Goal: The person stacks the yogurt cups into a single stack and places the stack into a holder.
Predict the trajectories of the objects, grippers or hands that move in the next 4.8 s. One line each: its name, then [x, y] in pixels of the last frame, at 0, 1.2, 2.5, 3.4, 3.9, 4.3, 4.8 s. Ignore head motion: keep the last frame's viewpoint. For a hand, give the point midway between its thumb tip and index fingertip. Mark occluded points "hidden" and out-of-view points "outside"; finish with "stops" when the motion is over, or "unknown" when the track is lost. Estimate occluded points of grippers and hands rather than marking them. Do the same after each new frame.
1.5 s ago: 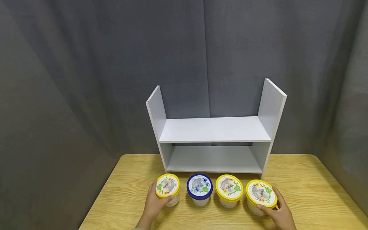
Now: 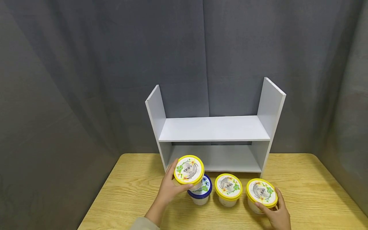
yogurt cup with yellow lid: [190, 172] [226, 174] [263, 178] [266, 180] stops
left hand: [186, 167] [220, 166] [256, 169] [259, 171] [259, 171] [253, 172] [243, 172]

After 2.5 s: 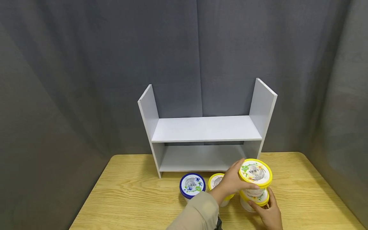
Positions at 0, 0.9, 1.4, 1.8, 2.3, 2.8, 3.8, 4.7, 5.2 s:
left hand: [248, 168] [252, 170] [251, 170] [246, 171] [236, 172] [220, 170] [194, 174] [190, 182] [190, 182]

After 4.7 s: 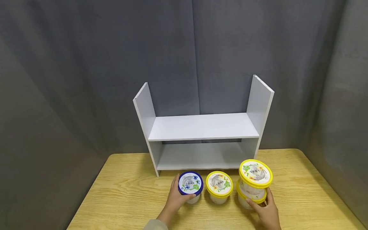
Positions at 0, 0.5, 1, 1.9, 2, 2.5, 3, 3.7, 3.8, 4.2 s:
yogurt cup with blue lid: [190, 187] [191, 186] [190, 186] [188, 180] [189, 178] [195, 166] [209, 160] [229, 157] [233, 156] [242, 157]
left hand: [188, 180] [188, 181] [188, 181] [185, 173] [186, 172] [191, 160] [203, 153] [222, 149] [226, 149] [236, 149]

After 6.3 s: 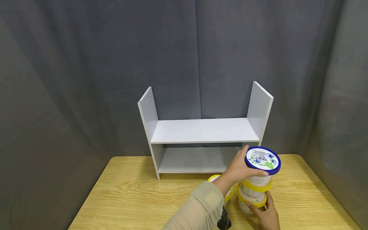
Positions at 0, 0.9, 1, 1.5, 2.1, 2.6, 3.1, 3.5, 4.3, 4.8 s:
yogurt cup with yellow lid: [229, 194] [229, 194] [229, 194] [229, 194] [229, 194] [220, 188] [220, 188] [220, 189] [218, 185] [219, 178]
left hand: [254, 156] [240, 159] [238, 160] [227, 168] [213, 177] [213, 183] [215, 184] [215, 184] [214, 178] [213, 172]

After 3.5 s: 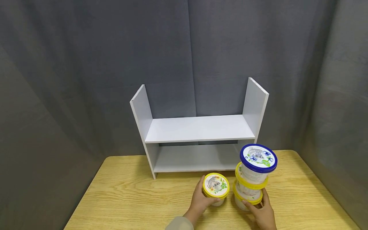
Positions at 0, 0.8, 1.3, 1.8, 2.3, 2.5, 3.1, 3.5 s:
yogurt cup with yellow lid: [216, 188] [215, 185] [215, 179] [214, 169] [216, 158] [219, 153] [230, 138] [240, 137]
left hand: [211, 182] [210, 177] [210, 170] [207, 161] [210, 150] [212, 146] [222, 131] [231, 130]

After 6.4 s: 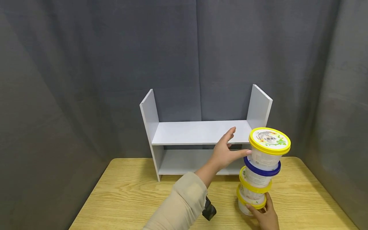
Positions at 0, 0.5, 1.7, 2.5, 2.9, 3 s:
left hand: [240, 137] [214, 136] [154, 137] [151, 135] stops

